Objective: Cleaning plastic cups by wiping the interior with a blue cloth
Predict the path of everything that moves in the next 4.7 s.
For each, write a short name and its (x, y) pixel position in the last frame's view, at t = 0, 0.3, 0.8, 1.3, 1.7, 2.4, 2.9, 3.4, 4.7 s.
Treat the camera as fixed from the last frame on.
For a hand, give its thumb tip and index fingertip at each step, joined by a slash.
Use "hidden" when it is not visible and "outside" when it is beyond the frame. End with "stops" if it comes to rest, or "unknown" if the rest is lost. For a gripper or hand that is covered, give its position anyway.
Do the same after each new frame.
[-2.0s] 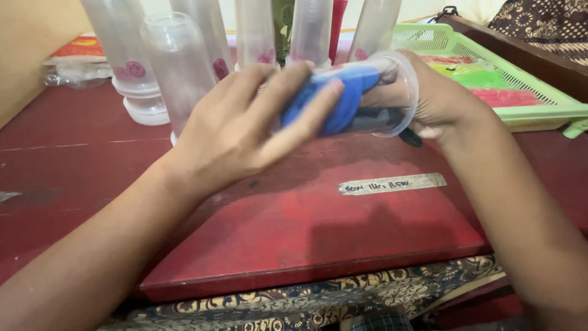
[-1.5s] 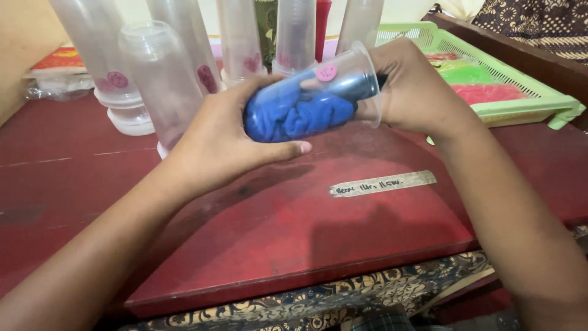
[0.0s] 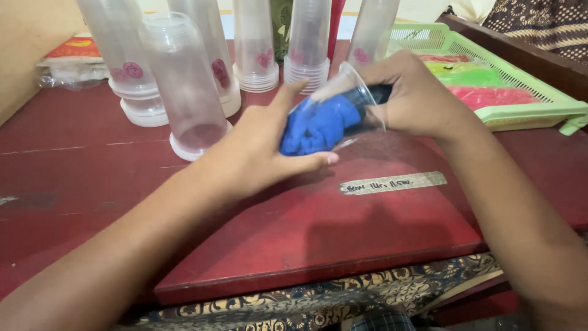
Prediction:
clear plastic cup with pink sticker: (331, 115) (333, 111) (323, 96) (332, 99) (327, 95) (331, 85) (329, 109) (330, 78) (331, 116)
blue cloth: (322, 122) (327, 112) (316, 102) (326, 100) (317, 102) (321, 88) (319, 115) (319, 80) (321, 123)
left hand: (335, 164)/(311, 80) (302, 106)/(335, 76) (305, 140)/(296, 53) (287, 74)/(318, 61) (310, 144)/(297, 52) (330, 139)/(306, 48) (294, 112)/(306, 77) (319, 114)/(293, 23) (293, 147)/(295, 107)
right hand: (334, 117)/(320, 90) (335, 112)/(337, 116) (337, 109)/(322, 76) (324, 102)/(331, 94) (336, 111)/(328, 77) (332, 92)/(329, 64) (329, 112)/(316, 99) (342, 78)/(338, 50) (326, 114)/(320, 113)

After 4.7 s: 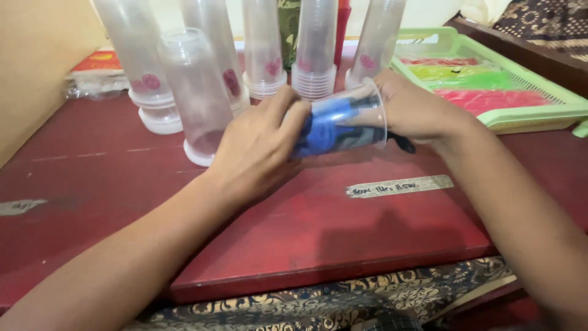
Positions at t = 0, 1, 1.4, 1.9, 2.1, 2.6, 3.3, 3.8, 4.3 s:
clear plastic cup with pink sticker: (338, 121) (338, 119) (339, 113) (325, 114) (332, 126) (312, 61) (296, 37) (401, 30) (391, 12)
blue cloth: (326, 129) (335, 120) (333, 115) (325, 117) (327, 129) (399, 39) (349, 125) stops
left hand: (301, 152)/(303, 113) (319, 162)/(319, 94) (299, 150)/(318, 84) (313, 158)/(309, 102) (322, 167)/(320, 99) (298, 118)/(280, 42) (301, 79)/(253, 20) (341, 144)/(331, 82) (414, 330)/(439, 322)
right hand: (333, 120)/(327, 119) (342, 119)/(324, 106) (334, 111)/(324, 99) (333, 123)/(322, 97) (336, 135)/(319, 110) (429, 27)/(421, 32) (368, 99)/(392, 7) (372, 39)/outside (369, 23)/outside

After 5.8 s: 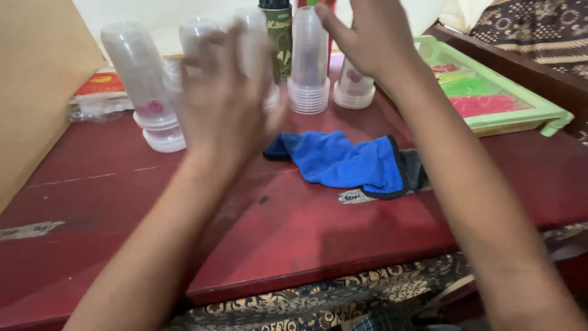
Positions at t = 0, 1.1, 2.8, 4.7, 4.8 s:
blue cloth: (349, 163) (340, 176) (332, 167) stops
short stack of clear plastic cups: (178, 109) (225, 111) (286, 82) (199, 140) (203, 143)
left hand: (275, 82)/(260, 39) (245, 63)/(194, 49) unknown
right hand: (316, 15)/(328, 12) (304, 156)/(298, 134) (360, 65)/(322, 67) (210, 182)/(219, 113) (209, 182)/(219, 96)

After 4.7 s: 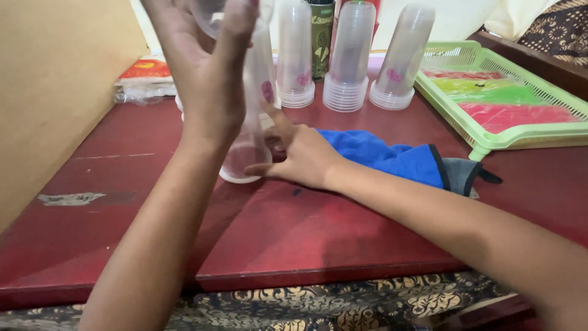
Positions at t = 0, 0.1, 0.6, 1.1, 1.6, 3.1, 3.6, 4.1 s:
blue cloth: (390, 161) (390, 161) (384, 182) (398, 186) (397, 185) (434, 151) (435, 148) (430, 152)
short stack of clear plastic cups: (246, 129) (249, 132) (237, 119) stops
clear plastic cup with pink sticker: hidden (244, 21) (319, 45) (328, 37) (322, 75) (371, 80) stops
right hand: (248, 173)/(262, 106) (246, 173)/(263, 89) (340, 171)/(327, 137) (363, 166)/(358, 147) (354, 155)/(365, 141) (421, 74)/(443, 66) (457, 86)/(441, 74) (396, 98)/(407, 85)

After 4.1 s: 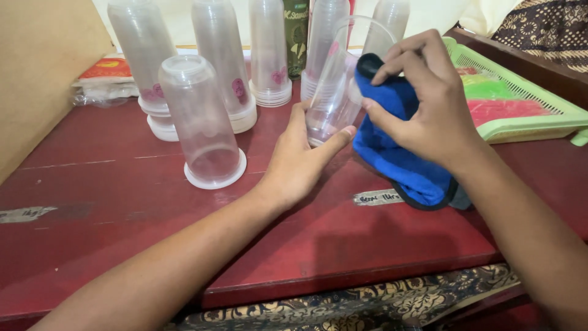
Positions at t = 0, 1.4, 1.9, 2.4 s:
blue cloth: (402, 152) (412, 160) (433, 136) (409, 161)
clear plastic cup with pink sticker: (344, 81) (330, 67) (371, 82) (359, 82)
left hand: (349, 131)/(323, 106) (332, 110)/(325, 87) (367, 145)/(345, 87) (350, 142)/(327, 85)
right hand: (370, 95)/(380, 80) (351, 119)/(345, 104) (419, 53)/(416, 41) (354, 124)/(344, 113)

